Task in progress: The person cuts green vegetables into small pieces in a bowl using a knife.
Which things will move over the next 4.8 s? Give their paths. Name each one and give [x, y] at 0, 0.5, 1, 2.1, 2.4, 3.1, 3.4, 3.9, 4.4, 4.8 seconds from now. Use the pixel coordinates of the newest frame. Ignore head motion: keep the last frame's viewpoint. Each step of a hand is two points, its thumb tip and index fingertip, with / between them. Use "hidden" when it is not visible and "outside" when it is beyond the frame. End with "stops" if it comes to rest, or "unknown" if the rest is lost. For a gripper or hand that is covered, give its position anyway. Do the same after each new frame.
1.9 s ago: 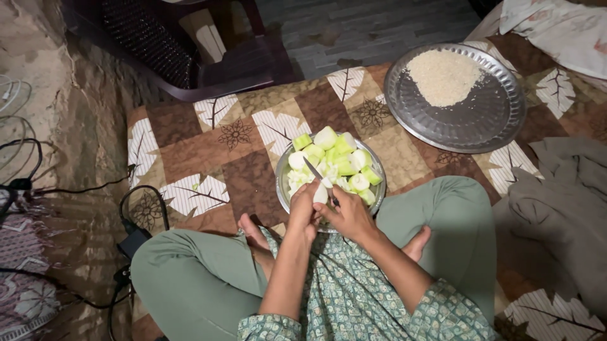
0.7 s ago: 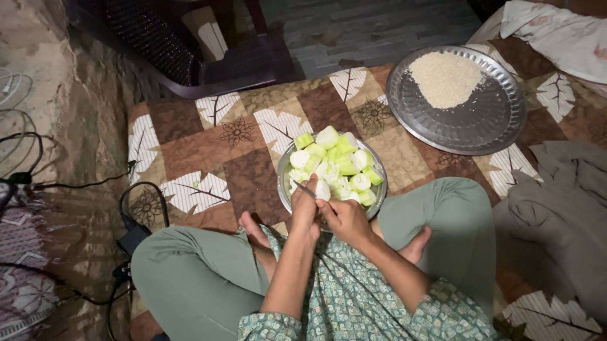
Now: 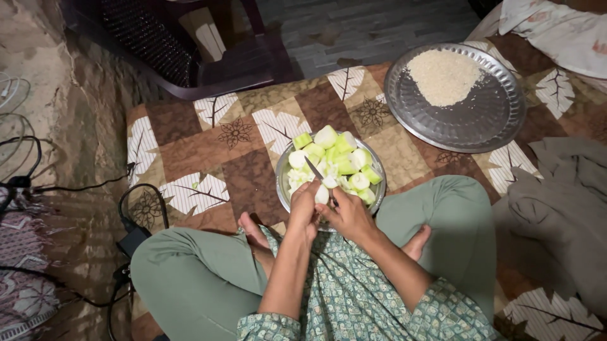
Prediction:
small black-handled knife: [321, 177] [331, 169] [328, 167] [328, 173] [325, 177] [326, 180] [322, 185] [318, 186] [327, 180] [317, 186]
left hand: [316, 179]/[324, 182] [321, 176]/[327, 183] [327, 190]/[330, 185] [325, 192]/[330, 186] [324, 192]/[328, 187] [319, 189]/[325, 186] stops
right hand: [316, 205]/[328, 194] [322, 197]/[338, 190] [334, 185]/[330, 197] [327, 192]/[327, 193] [326, 192]/[322, 193] [325, 195]/[331, 196] [332, 189]/[331, 197] [324, 196]/[326, 201] stops

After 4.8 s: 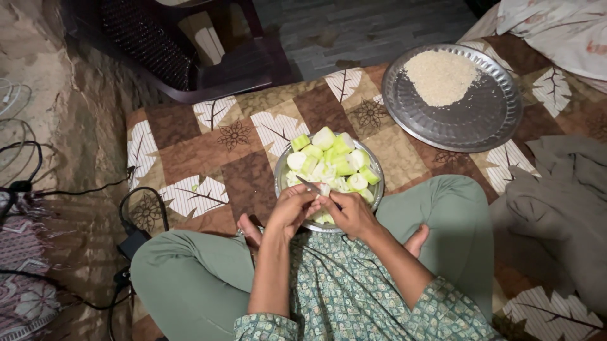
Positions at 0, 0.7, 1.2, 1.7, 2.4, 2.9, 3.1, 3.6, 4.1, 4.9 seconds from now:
small black-handled knife: [316, 189] [318, 188] [324, 181] [324, 185] [324, 186] [320, 190] [325, 181] [322, 186] [322, 183] [374, 187]
left hand: [314, 192]/[319, 189] [317, 193]/[322, 189] [317, 192]/[322, 187] [316, 190]/[321, 187] [315, 192]/[319, 188] [315, 193]/[319, 190] [316, 192]/[321, 189] [316, 193]/[319, 188] [318, 193]/[323, 189] [306, 202]/[307, 190]
right hand: [323, 199]/[333, 206] [323, 198]/[329, 202] [321, 200]/[336, 199] [323, 197]/[338, 203] [321, 198]/[332, 202] [323, 198]/[333, 204] [322, 199]/[337, 199] [325, 193]/[333, 197] [326, 192]/[327, 194] [362, 181]/[379, 186]

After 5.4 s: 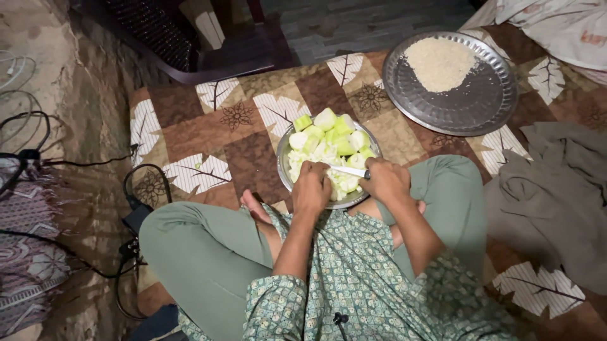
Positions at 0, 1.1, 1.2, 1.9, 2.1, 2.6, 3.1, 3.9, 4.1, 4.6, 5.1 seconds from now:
small black-handled knife: [355, 171] [339, 149] [339, 148] [331, 158] [329, 162] [334, 168] [346, 147] [341, 152] [341, 152] [337, 155] [336, 160]
pale green gourd chunk: hidden [337, 160] [339, 160] [337, 157] [333, 157] [329, 171] [326, 162] [337, 164] stops
left hand: [325, 178]/[326, 166] [335, 159]/[337, 152] [338, 161]/[337, 152] [337, 159]/[337, 147] [336, 159]/[334, 148] [323, 152]/[338, 151] [315, 149]/[331, 156] [333, 156]/[336, 162] [333, 156]/[338, 159] [331, 157]/[334, 160] [331, 157]/[339, 152]
right hand: [361, 181]/[370, 169] [337, 169]/[355, 159] [339, 170]/[354, 158] [338, 169]/[353, 174] [337, 171]/[350, 177] [335, 166]/[347, 181] [347, 154]/[350, 162] [333, 170]/[351, 166] [333, 171]/[351, 167] [335, 168]/[350, 170] [337, 167]/[354, 174]

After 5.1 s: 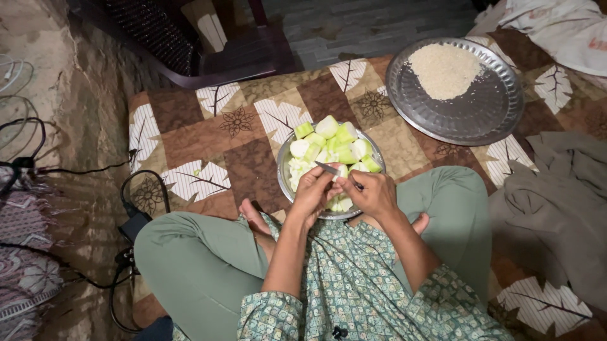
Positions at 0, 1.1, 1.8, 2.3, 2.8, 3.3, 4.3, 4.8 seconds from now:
pale green gourd chunk: [340, 173] [340, 175] [342, 171] [342, 175] [342, 178] [341, 173] [333, 185] [335, 183]
left hand: [333, 170]/[341, 165] [334, 172]/[342, 173] [330, 171]/[338, 165] [333, 175]/[341, 169] [331, 180]/[339, 174] stops
right hand: [339, 180]/[356, 187] [338, 182]/[358, 184] [334, 182]/[354, 173] [337, 184]/[356, 172] [335, 187]/[354, 180] [337, 182]/[355, 186] [328, 194]/[345, 186] [329, 189]/[346, 187]

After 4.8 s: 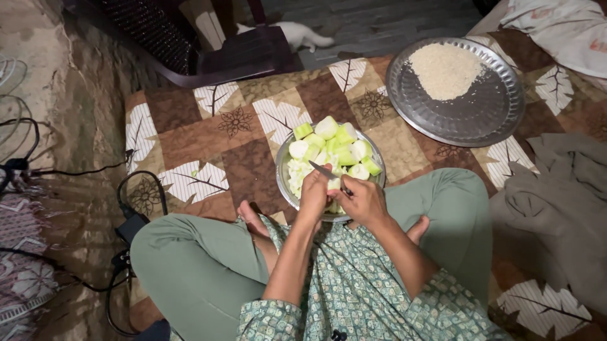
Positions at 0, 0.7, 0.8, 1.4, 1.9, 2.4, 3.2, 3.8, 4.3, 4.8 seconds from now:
small black-handled knife: [330, 175] [321, 180] [320, 180] [326, 170] [326, 171] [322, 177] [331, 165] [321, 174] [342, 169] [358, 160]
left hand: [326, 169]/[335, 176] [322, 169]/[332, 171] [321, 170]/[329, 169] [324, 173]/[334, 179] [321, 170]/[335, 175] [319, 168]/[330, 167] [337, 177]/[340, 176] [331, 174]/[332, 171] [323, 170]/[326, 170] [329, 186]/[329, 183]
right hand: [329, 191]/[346, 189] [328, 189]/[332, 195] [328, 189]/[333, 195] [328, 191]/[334, 178] [332, 188]/[335, 191] [330, 185]/[334, 196] [336, 190]/[350, 178] [333, 189]/[342, 188] [354, 169]/[358, 171] [368, 158]/[380, 164]

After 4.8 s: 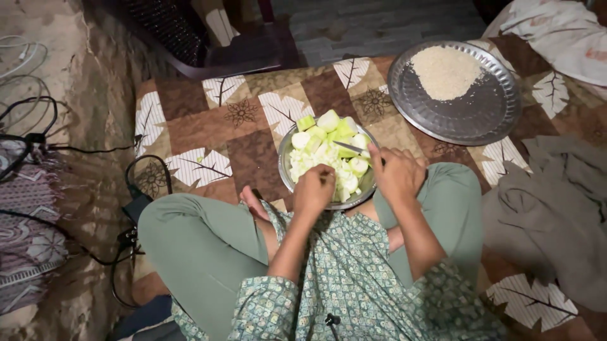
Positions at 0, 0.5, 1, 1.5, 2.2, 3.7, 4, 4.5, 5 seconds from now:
small black-handled knife: [360, 151] [548, 134] hidden hidden [358, 155] [338, 163] stops
left hand: [331, 175]/[331, 172] [346, 204]/[341, 190] [346, 203]/[343, 190] [346, 198]/[346, 185] [329, 167]/[339, 160] [329, 170]/[337, 166] stops
right hand: [370, 149]/[380, 156] [486, 140]/[497, 136] unknown

